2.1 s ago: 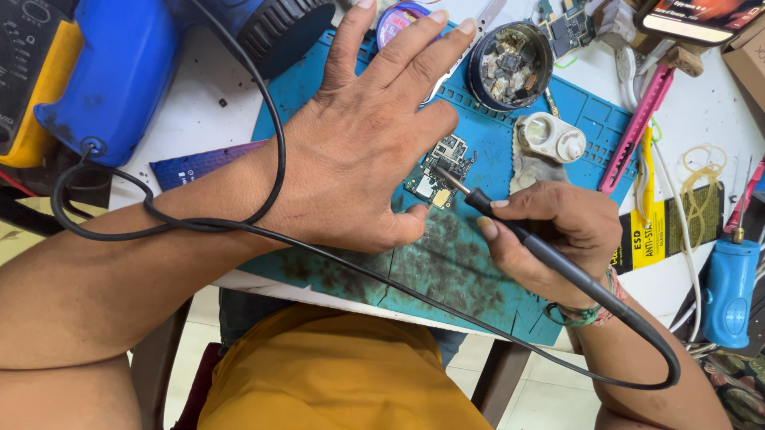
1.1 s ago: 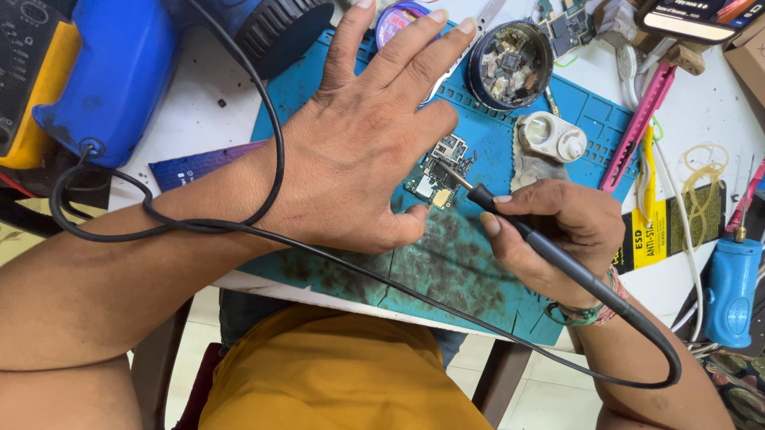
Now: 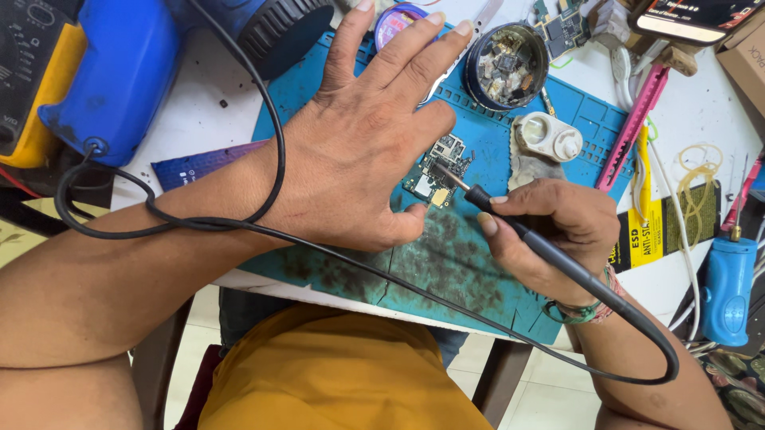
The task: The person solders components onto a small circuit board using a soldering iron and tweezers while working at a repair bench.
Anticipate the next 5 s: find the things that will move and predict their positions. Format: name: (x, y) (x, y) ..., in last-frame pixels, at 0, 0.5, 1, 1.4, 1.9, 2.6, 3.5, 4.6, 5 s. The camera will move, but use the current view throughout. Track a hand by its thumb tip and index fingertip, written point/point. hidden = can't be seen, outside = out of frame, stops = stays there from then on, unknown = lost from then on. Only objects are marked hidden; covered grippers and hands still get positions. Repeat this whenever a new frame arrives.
dark grey soldering iron: (541, 247) (541, 248) (542, 250) (541, 248) (546, 252) (556, 243) (610, 245) (558, 256) (552, 255)
right hand: (489, 219)/(504, 205) (489, 220)/(500, 207) (488, 222)/(499, 208) (487, 220)/(499, 205) (493, 221)/(506, 210) (515, 205)/(521, 196) (546, 184)/(551, 192) (497, 224)/(513, 208) (492, 225)/(504, 210)

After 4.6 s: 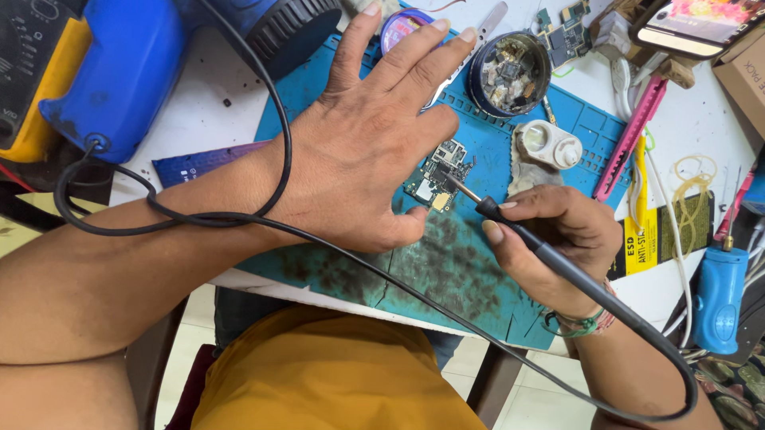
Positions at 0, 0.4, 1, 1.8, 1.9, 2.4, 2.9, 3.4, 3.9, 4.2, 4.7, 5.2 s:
right hand: (495, 228)/(512, 212) (490, 229)/(503, 214) (485, 223)/(499, 211) (482, 224)/(495, 214) (482, 224)/(496, 213) (482, 224)/(496, 212) (481, 225)/(495, 213) (482, 222)/(497, 210) stops

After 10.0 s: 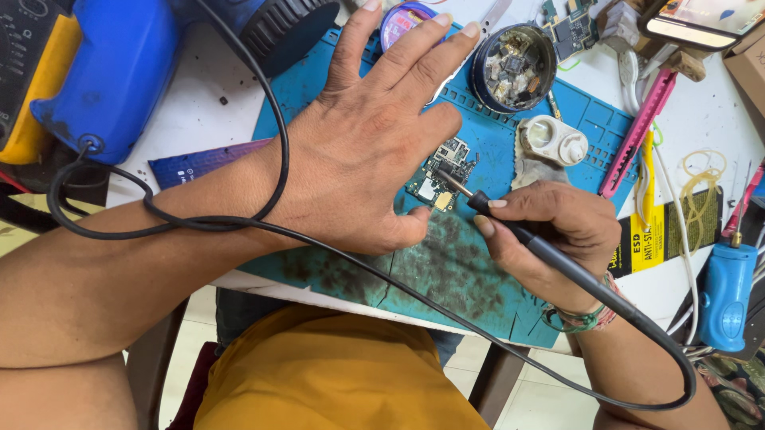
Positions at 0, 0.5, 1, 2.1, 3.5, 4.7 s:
dark grey soldering iron: (549, 254) (548, 251) (548, 254) (549, 251) (610, 275) (602, 266)
small green circuit board: (441, 173) (441, 174) (441, 174) (443, 173) (441, 178) (439, 155)
left hand: (415, 209)/(426, 131) (416, 209)/(424, 131) (415, 208)/(423, 133) (415, 209)/(425, 132) (406, 216)/(449, 143) (438, 190)/(415, 109)
right hand: (487, 221)/(501, 207) (487, 221)/(501, 206) (486, 222)/(500, 207) (488, 220)/(502, 206) (557, 228)/(569, 224) (543, 221)/(556, 219)

